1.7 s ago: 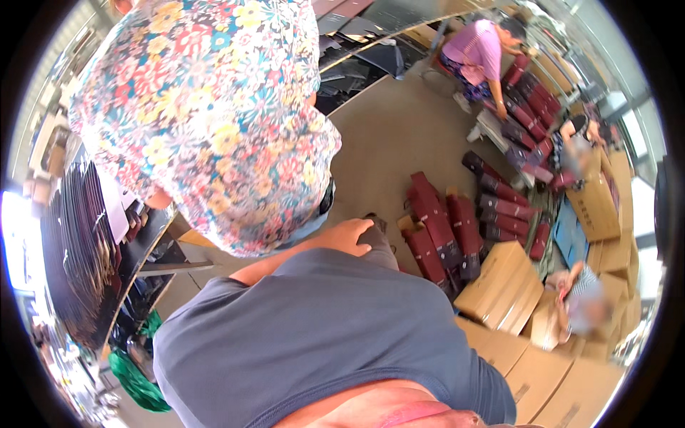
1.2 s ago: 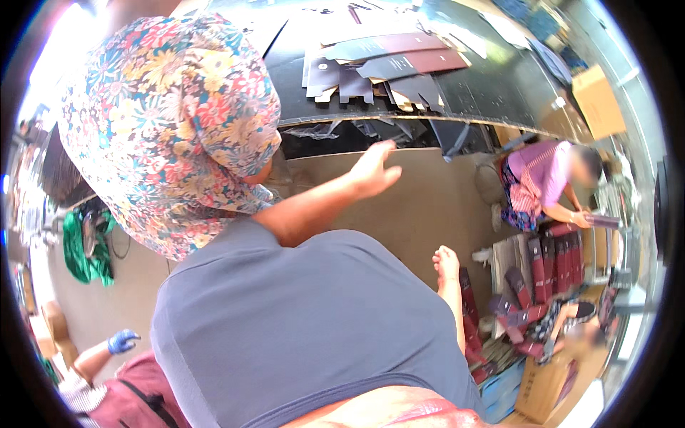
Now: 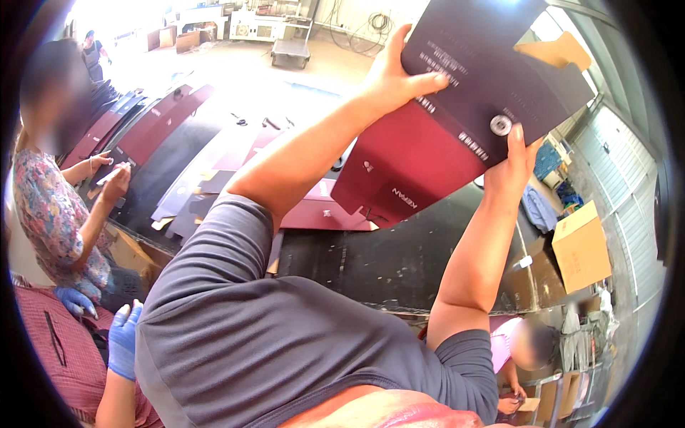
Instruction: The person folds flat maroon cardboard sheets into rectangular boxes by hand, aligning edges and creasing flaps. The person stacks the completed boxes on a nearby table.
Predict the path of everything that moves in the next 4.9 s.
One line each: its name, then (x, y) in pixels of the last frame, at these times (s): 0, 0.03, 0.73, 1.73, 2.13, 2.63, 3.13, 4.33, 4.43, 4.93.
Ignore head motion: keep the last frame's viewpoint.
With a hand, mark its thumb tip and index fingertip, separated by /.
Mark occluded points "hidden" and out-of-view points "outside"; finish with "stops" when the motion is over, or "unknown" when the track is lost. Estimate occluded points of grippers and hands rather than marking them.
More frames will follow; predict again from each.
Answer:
maroon and navy cardboard box: (449, 118) (460, 123) (479, 205) (512, 239) (529, 259) (546, 267) (532, 229) stops
left hand: (442, 78)/(409, 34) (450, 84)/(418, 41) (508, 187)/(541, 117) (519, 211)/(530, 178) (538, 238)/(547, 215) (543, 244)/(551, 218) (521, 226)/(540, 197) (524, 231)/(552, 187) (524, 231)/(552, 188) (525, 237)/(555, 199)
right hand: (512, 122)/(523, 99) (525, 133)/(530, 106) (505, 196)/(480, 151) (569, 223)/(554, 169) (575, 219)/(572, 185) (564, 211)/(554, 189) (553, 199)/(542, 174) (535, 198)/(537, 197) (535, 199)/(538, 199) (534, 205)/(540, 204)

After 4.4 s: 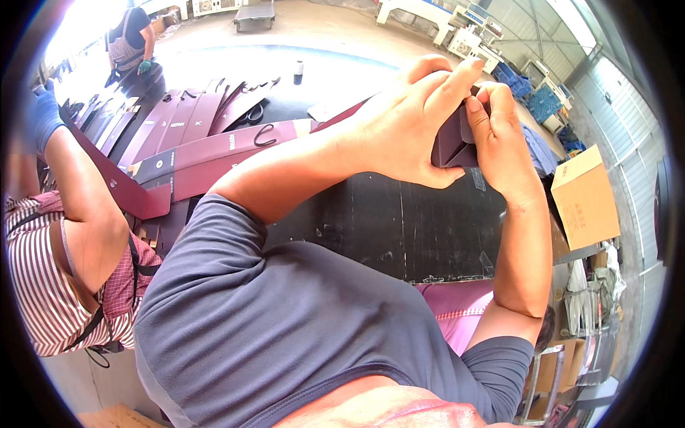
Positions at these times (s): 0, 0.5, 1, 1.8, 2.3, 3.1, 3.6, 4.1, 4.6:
maroon and navy cardboard box: (449, 144) (450, 154) (447, 167) (445, 151) (454, 196) (469, 197) stops
maroon and navy cardboard box: (219, 158) (219, 158) (219, 158) (219, 158) (214, 165) (286, 211) (351, 83) (385, 48) (399, 90)
left hand: (450, 159)/(478, 59) (454, 170)/(492, 81) (455, 174)/(487, 109) (454, 262)/(460, 267) (266, 184)/(281, 137) (306, 251)/(320, 242) (305, 27)/(283, 10) (356, 59)/(337, 9) (392, 86)/(338, 17)
right hand: (469, 100)/(479, 101) (471, 113)/(485, 110) (462, 119)/(475, 96) (550, 252)/(521, 213) (446, 242)/(461, 230) (277, 188)/(289, 178) (387, 99)/(395, 83) (430, 78)/(418, 49) (399, 58)/(386, 54)

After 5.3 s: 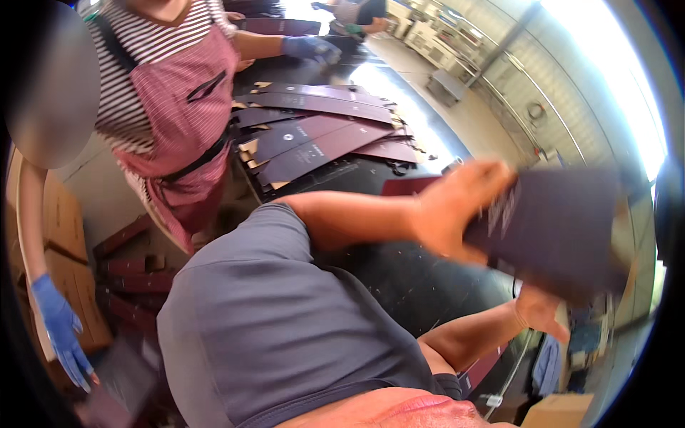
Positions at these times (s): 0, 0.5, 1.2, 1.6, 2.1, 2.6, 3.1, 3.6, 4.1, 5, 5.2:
maroon and navy cardboard box: (503, 219) (503, 246) (483, 291) (491, 294) (520, 290) (530, 306) (531, 306) (512, 320) (502, 307) (463, 352) (463, 352)
maroon and navy cardboard box: hidden hidden (350, 161) (350, 161) (350, 161) (350, 161) (350, 161) (350, 161) (350, 161) (340, 198) (350, 228)
left hand: (474, 261)/(511, 172) (579, 231)/(616, 149) (532, 295)/(561, 258) (522, 296)/(557, 255) (515, 311)/(564, 275) (517, 322)/(587, 262) (518, 330)/(589, 268) (511, 337)/(574, 291) (460, 387)/(474, 386) (345, 236)/(345, 215) (313, 200)/(308, 191)
right hand: (563, 341)/(582, 260) (547, 278)/(552, 215) (575, 294)/(598, 239) (565, 303)/(592, 244) (553, 288)/(582, 243) (572, 290)/(567, 276) (561, 298)/(579, 272) (545, 300)/(563, 265) (516, 384)/(534, 364) (353, 264)/(363, 255) (349, 253)/(362, 253)

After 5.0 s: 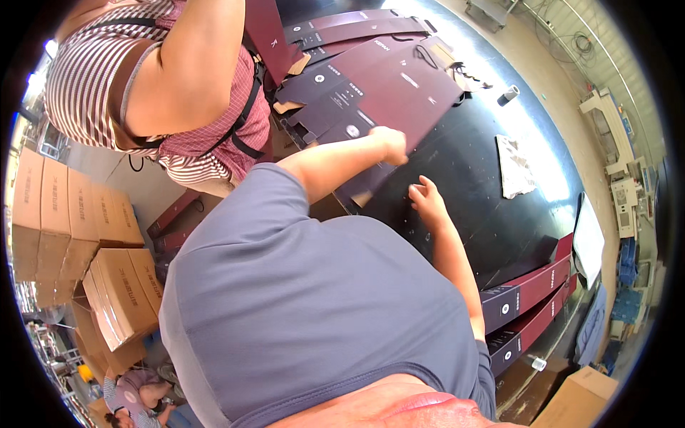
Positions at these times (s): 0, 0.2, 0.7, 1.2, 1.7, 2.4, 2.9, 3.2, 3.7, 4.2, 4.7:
maroon and navy cardboard box: (380, 112) (398, 144) (435, 152) (512, 166) (547, 217) (606, 198) (578, 229) (550, 214) (570, 230) (604, 235) (600, 223)
left hand: (398, 160)/(396, 138) (358, 126)/(352, 118) (377, 131)/(384, 130) (400, 134)/(409, 125) (408, 127)/(416, 113) (579, 154)/(572, 43) unknown
right hand: (410, 189)/(420, 178) (405, 177)/(419, 177) (433, 173)/(454, 160) (461, 187)/(480, 172) (488, 197)/(494, 183) (615, 232)/(619, 162) (617, 244)/(615, 171) (607, 244)/(595, 168) unknown

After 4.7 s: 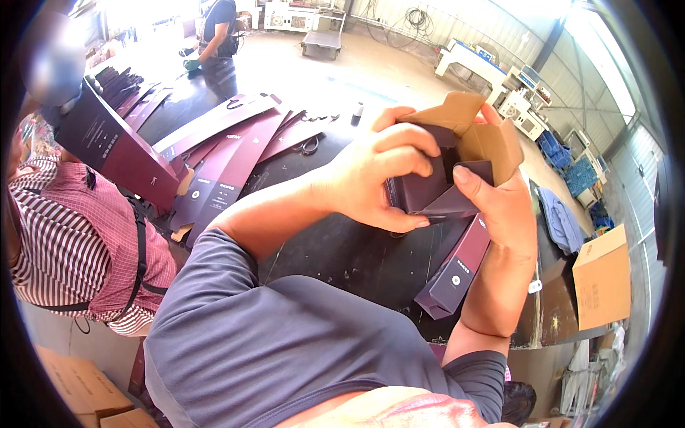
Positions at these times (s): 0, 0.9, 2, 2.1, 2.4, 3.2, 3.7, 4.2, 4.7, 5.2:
maroon and navy cardboard box: (484, 297) (484, 297) (484, 297) (484, 297) (484, 297) (484, 297) (484, 297) (500, 267) (498, 273) (481, 273)
maroon and navy cardboard box: (457, 267) (457, 267) (457, 267) (457, 267) (457, 267) (457, 267) (457, 267) (457, 267) (492, 244) (501, 303)
maroon and navy cardboard box: (441, 180) (451, 176) (465, 220) (465, 221) (448, 232) (438, 211) (450, 237) (437, 218) (455, 245) (445, 228)
left hand: (414, 223)/(434, 167) (438, 208)/(470, 117) (455, 234)/(508, 147) (456, 236)/(510, 151) (453, 241)/(509, 179) (414, 265)/(435, 157) (417, 287)/(432, 250) (407, 253)/(400, 222) (447, 302)/(442, 275) (407, 238)/(403, 235)
right hand: (460, 170)/(480, 103) (482, 174)/(491, 121) (493, 197)/(504, 158) (493, 197)/(505, 159) (475, 207)/(500, 165) (463, 217)/(485, 184) (489, 322)/(492, 265) (467, 292)/(491, 286) (483, 314)/(490, 322) (458, 303)/(479, 298)

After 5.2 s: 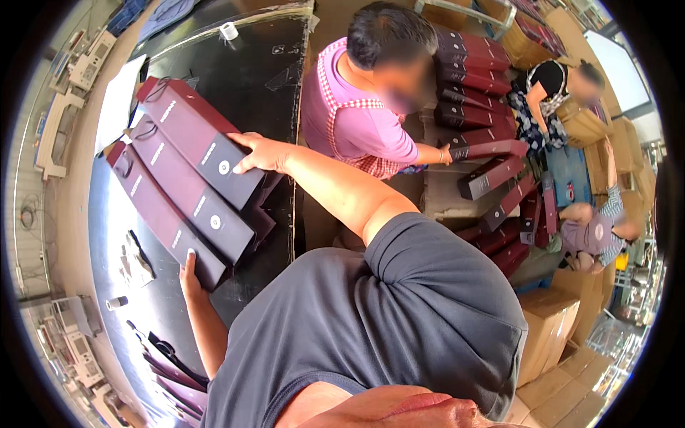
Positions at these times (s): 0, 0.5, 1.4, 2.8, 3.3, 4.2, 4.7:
maroon and navy cardboard box: (201, 141) (190, 137) (522, 121) hidden hidden hidden hidden
maroon and navy cardboard box: (190, 190) (152, 298) (535, 146) hidden hidden hidden hidden
maroon and navy cardboard box: (163, 219) (97, 271) (531, 175) hidden hidden hidden hidden
maroon and navy cardboard box: hidden hidden hidden (227, 409) (215, 373) (105, 306) (110, 326)
left hand: (190, 252)/(192, 247) (174, 297)/(160, 273) (497, 125)/(490, 103) (236, 403)/(253, 424) (248, 363)/(251, 363) (84, 330)/(53, 345) (140, 346)/(45, 302)
right hand: (237, 174)/(230, 135) (296, 259)/(320, 159) (506, 186)/(497, 183) (291, 309)/(279, 303) (242, 307)/(227, 300) unknown

